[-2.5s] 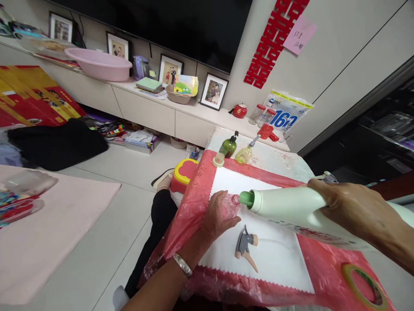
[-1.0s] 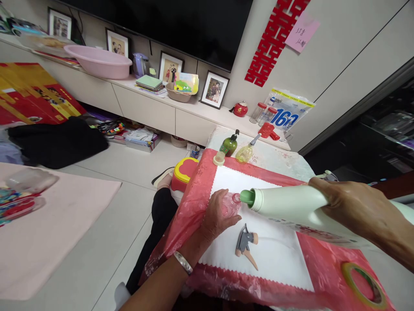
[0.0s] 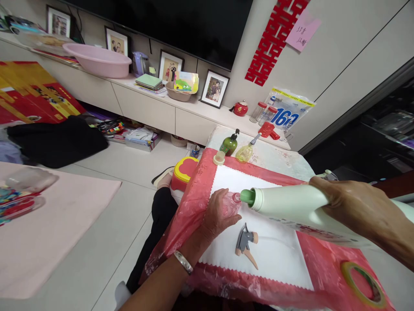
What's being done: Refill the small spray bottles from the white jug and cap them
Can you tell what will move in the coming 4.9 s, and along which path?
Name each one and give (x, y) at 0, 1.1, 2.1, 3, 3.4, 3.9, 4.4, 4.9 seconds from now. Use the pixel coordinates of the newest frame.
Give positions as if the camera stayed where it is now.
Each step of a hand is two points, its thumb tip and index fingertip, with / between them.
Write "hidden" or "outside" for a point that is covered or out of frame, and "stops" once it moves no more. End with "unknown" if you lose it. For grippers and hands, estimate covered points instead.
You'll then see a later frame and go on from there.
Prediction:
white jug with green spout: (320, 214) (321, 214) (314, 207) (297, 196) (303, 202) stops
grey and peach trigger spray head: (245, 239) (245, 239) (245, 239) (245, 239) (245, 239) (255, 236) (339, 213) (251, 193)
left hand: (241, 217)/(227, 190) (240, 217)/(227, 190) (237, 213)/(223, 189) (231, 204)/(223, 190) (231, 205)/(225, 189) (228, 204)/(226, 188) (238, 212)/(228, 190) (237, 211)/(228, 190)
right hand: (330, 206)/(321, 200) (328, 204)/(321, 202) (322, 198)/(318, 195) (291, 197)/(291, 194) (278, 234)/(277, 225) (264, 238)/(257, 235) (310, 205)/(314, 187) (243, 198)/(241, 186)

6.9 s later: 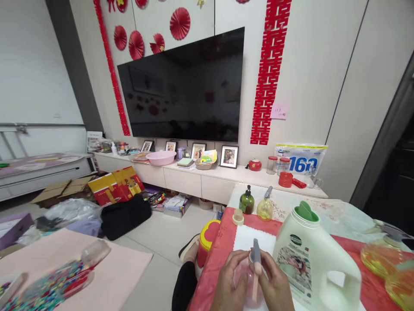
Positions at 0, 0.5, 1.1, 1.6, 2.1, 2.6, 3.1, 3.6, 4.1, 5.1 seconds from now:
left hand: (249, 271)/(251, 256) (255, 268)/(251, 257) (252, 264)/(251, 259) (248, 266)/(242, 260) (249, 260)/(248, 256) (253, 261)/(247, 251) (255, 264)/(252, 260) (252, 263)/(251, 259) (247, 262)/(248, 260) (247, 264)/(246, 259)
right hand: (254, 264)/(251, 252) (253, 265)/(253, 255) (260, 262)/(253, 255) (255, 266)/(253, 263) (257, 266)/(252, 264) (254, 268)/(255, 258) (258, 267)/(253, 258) (257, 267)/(252, 256) (252, 268)/(247, 253) (252, 264)/(248, 255)

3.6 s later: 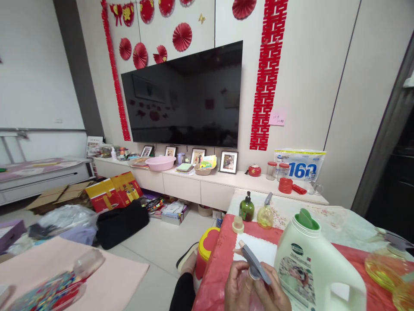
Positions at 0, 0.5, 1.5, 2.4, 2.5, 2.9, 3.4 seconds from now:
pink translucent spray bottle: (252, 293) (251, 295) (252, 299) outside outside outside hidden
grey and peach trigger spray head: (254, 263) (253, 262) (253, 261) (279, 273) (277, 272) outside hidden
left hand: (253, 274)/(252, 269) (248, 272)/(249, 271) (247, 275)/(247, 269) outside/(257, 286) outside/(255, 290) outside outside/(247, 304)
right hand: (258, 278)/(253, 266) (253, 279)/(247, 263) (253, 275)/(249, 265) outside/(271, 285) outside/(278, 287) outside unknown

